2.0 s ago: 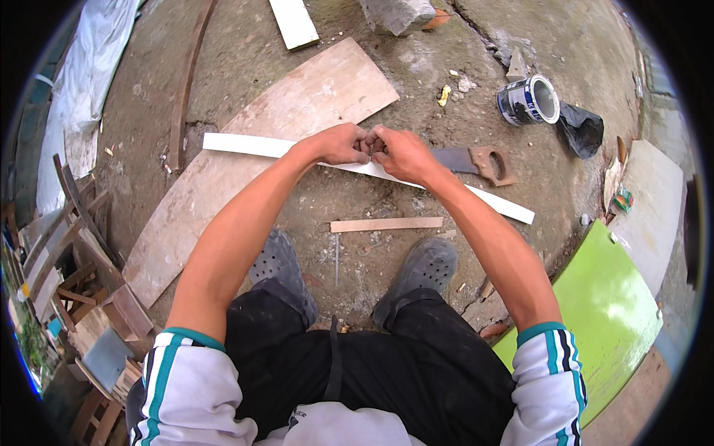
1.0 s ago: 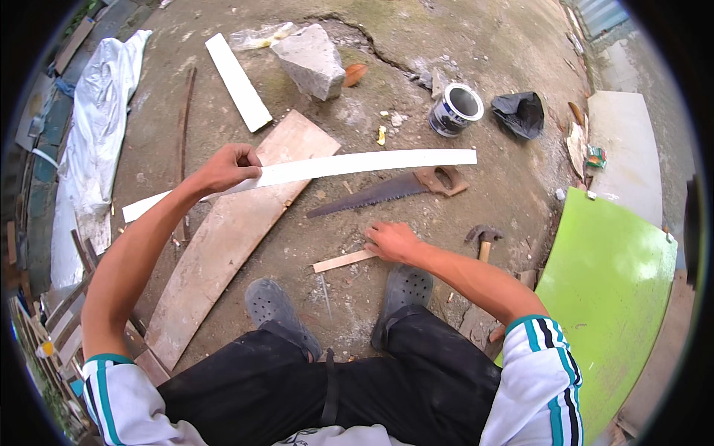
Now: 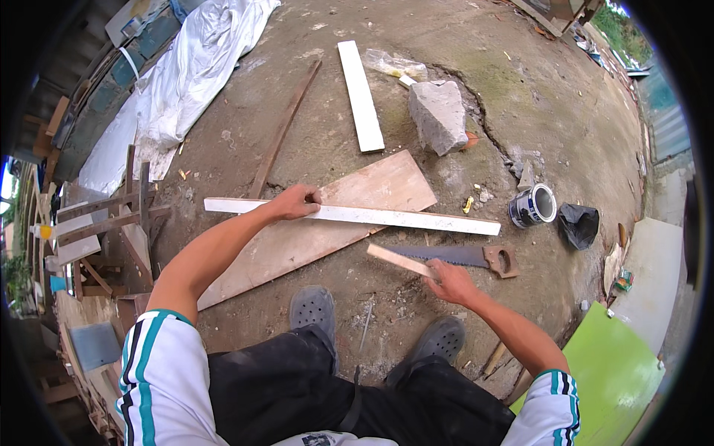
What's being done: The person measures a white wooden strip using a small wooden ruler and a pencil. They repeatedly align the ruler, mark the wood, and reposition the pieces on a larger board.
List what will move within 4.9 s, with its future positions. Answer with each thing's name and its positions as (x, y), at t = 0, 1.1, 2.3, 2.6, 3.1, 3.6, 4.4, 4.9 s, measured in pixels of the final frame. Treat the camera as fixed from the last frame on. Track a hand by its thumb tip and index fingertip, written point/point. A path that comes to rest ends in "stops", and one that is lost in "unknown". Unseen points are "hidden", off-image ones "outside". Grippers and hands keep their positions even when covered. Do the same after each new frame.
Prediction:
long white wooden strip: (353, 214) (359, 212) (350, 211) (348, 211) (345, 210) (336, 211) (355, 231) (361, 234)
small wooden ruler slat: (406, 263) (479, 261) (355, 228) (483, 249) (401, 210) (410, 210) (414, 221) (441, 211)
left hand: (318, 210)/(316, 206) (405, 258)/(405, 217) (309, 221)/(298, 184) (306, 220)/(297, 186) (316, 218)/(317, 196) (320, 219)/(324, 199) (325, 230)/(331, 211) (334, 237)/(339, 214)
right hand: (430, 281)/(431, 269) (470, 275)/(475, 278) (359, 252)/(366, 252) (469, 265)/(470, 269) (405, 224)/(414, 230) (421, 237)/(431, 225) (433, 241)/(434, 232) (446, 230)/(444, 224)

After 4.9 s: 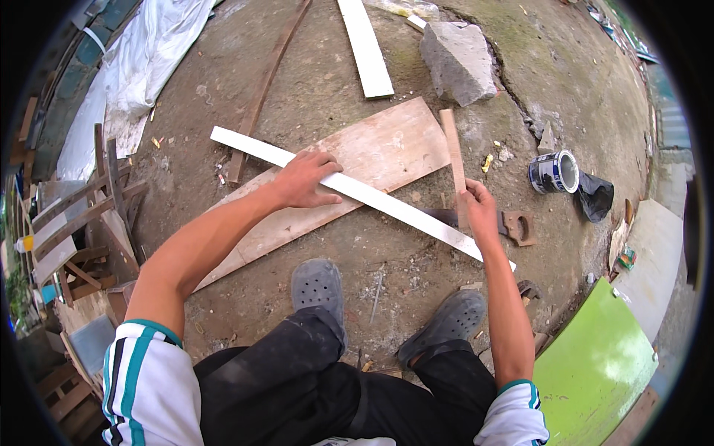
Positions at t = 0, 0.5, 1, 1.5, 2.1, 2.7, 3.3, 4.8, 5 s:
long white wooden strip: (366, 194) (361, 194) (361, 195) (361, 195) (371, 199) (380, 203) (378, 202) (384, 203) (384, 203)
small wooden ruler slat: (457, 167) (452, 164) (391, 185) (382, 187) (387, 190) (390, 192) (388, 190) (419, 184) (471, 201)
left hand: (334, 199)/(338, 171) (326, 196)/(338, 178) (326, 179)/(335, 171) (335, 175)/(334, 176) (340, 175)/(334, 175) (335, 176)/(329, 175) (336, 176)/(330, 175) (361, 160)/(351, 160) (402, 181)/(395, 174)
right hand: (462, 190)/(460, 182) (444, 180)/(444, 173) (423, 198)/(419, 192) (417, 198)/(414, 193) (426, 194)/(421, 187) (429, 215)/(429, 202) (425, 212)/(425, 199) (462, 209)/(460, 197) (513, 224)/(510, 212)

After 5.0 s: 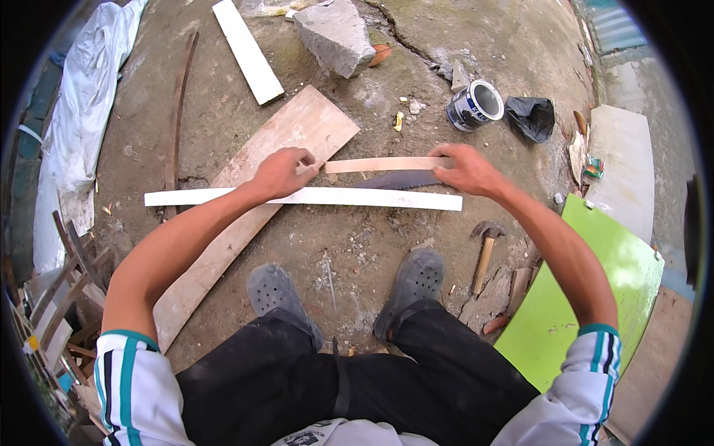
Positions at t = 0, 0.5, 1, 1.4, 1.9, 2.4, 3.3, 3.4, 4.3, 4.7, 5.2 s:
long white wooden strip: (306, 195) (306, 195) (289, 196) (286, 195) (286, 195) (289, 195) (284, 192) (283, 192) (306, 196) stops
small wooden ruler slat: (386, 164) (338, 174) (310, 180) (309, 181) (308, 180) (306, 180) (314, 182) stops
left hand: (314, 168)/(308, 164) (255, 159)/(256, 155) (246, 189)/(248, 184) (253, 184)/(254, 182) (254, 183)/(255, 182) (254, 183)/(254, 183) (323, 221)/(320, 171) (328, 217)/(323, 170) (330, 210)/(323, 174) unknown
right hand: (437, 171)/(432, 160) (385, 182)/(380, 172) (354, 187)/(351, 178) (353, 188)/(350, 177) (353, 188)/(350, 178) (351, 188)/(349, 177) (354, 190)/(347, 179) (354, 190)/(347, 179) (411, 194)/(415, 191) (405, 234)/(407, 228) (397, 234)/(402, 230)

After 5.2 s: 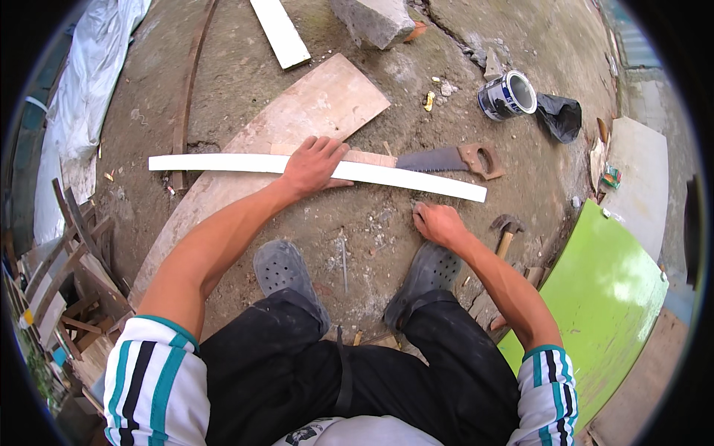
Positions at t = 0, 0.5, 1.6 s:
small pencil stub: (415, 206) (412, 183) (401, 176)
right hand: (416, 217)/(421, 214) (403, 182)/(401, 181) (396, 174)/(399, 177)

